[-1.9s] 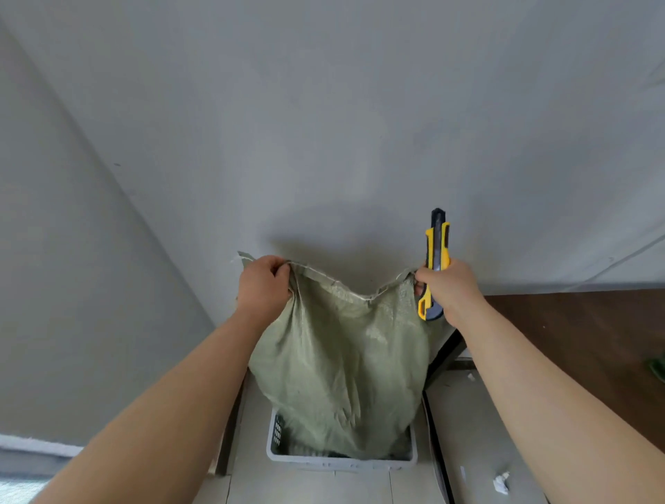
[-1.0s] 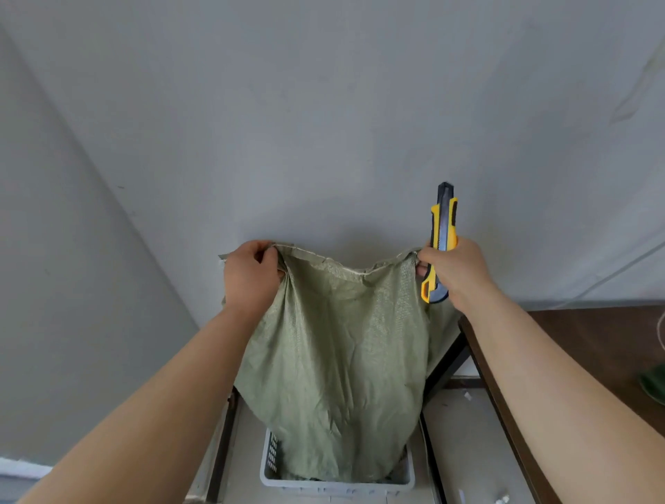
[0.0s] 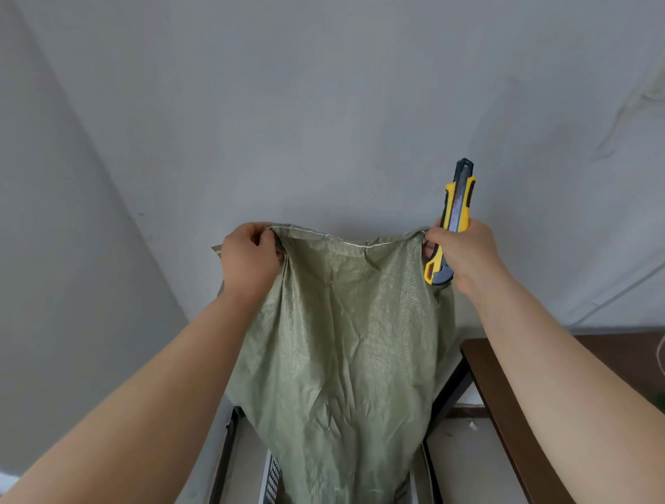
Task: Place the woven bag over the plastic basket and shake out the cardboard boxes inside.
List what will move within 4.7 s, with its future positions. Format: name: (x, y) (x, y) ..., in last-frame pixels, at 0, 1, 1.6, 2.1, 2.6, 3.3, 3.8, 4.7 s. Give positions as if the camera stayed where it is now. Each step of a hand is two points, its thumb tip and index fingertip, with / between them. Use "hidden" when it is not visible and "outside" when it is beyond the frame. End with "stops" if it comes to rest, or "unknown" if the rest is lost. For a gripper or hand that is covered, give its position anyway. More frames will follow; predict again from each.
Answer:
green woven bag: (341, 358) (343, 335) (340, 310) (331, 301) (314, 307) (338, 366) (368, 393) outside
yellow and black utility knife: (454, 220) (461, 184) (491, 138) (479, 134) (468, 124) (433, 193) (457, 255) (438, 373)
left hand: (267, 234)/(283, 231) (261, 187)/(275, 183) (256, 145)/(270, 143) (238, 143)/(252, 139) (202, 136)/(219, 142) (249, 254)/(225, 235) (296, 306)/(291, 286) (381, 432)/(372, 431)
right hand: (428, 237)/(433, 232) (433, 199)/(441, 192) (452, 160)/(463, 152) (441, 154)/(452, 145) (425, 145)/(437, 134) (400, 212)/(410, 204) (428, 270)/(439, 264) (404, 385)/(427, 389)

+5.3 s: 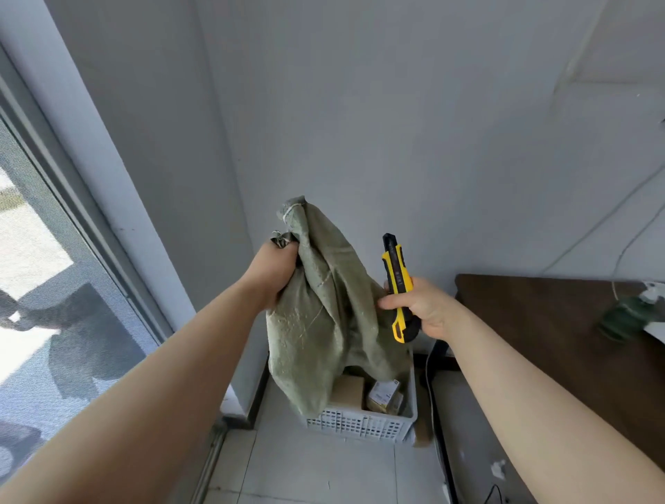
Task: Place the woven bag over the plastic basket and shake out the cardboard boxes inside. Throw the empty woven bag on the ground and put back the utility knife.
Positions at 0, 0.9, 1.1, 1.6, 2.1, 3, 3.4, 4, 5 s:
green woven bag: (327, 312) (357, 415) (376, 424) (387, 435) (366, 448) (360, 452) (367, 437) (361, 436) (343, 438)
yellow and black utility knife: (399, 287) (429, 382) (432, 396) (448, 436) (435, 431) (445, 428) (435, 398) (413, 398) (368, 392)
small narrow cardboard box with white label: (422, 418) (422, 418) (422, 418) (422, 418) (422, 418) (427, 415) (420, 390) (402, 391) (404, 393)
left hand: (301, 245)/(312, 255) (358, 361)/(348, 352) (367, 376)/(349, 369) (382, 412)/(377, 409) (389, 429)/(386, 428) (384, 432)/(381, 428) (376, 415)/(374, 412) (359, 408)/(351, 402) (326, 409)/(320, 406)
right hand: (375, 307)/(381, 294) (409, 390)/(415, 386) (415, 401)/(420, 397) (438, 435)/(439, 437) (425, 434)/(430, 434) (432, 432)/(438, 433) (421, 402)/(429, 407) (400, 404)/(411, 405) (359, 403)/(363, 400)

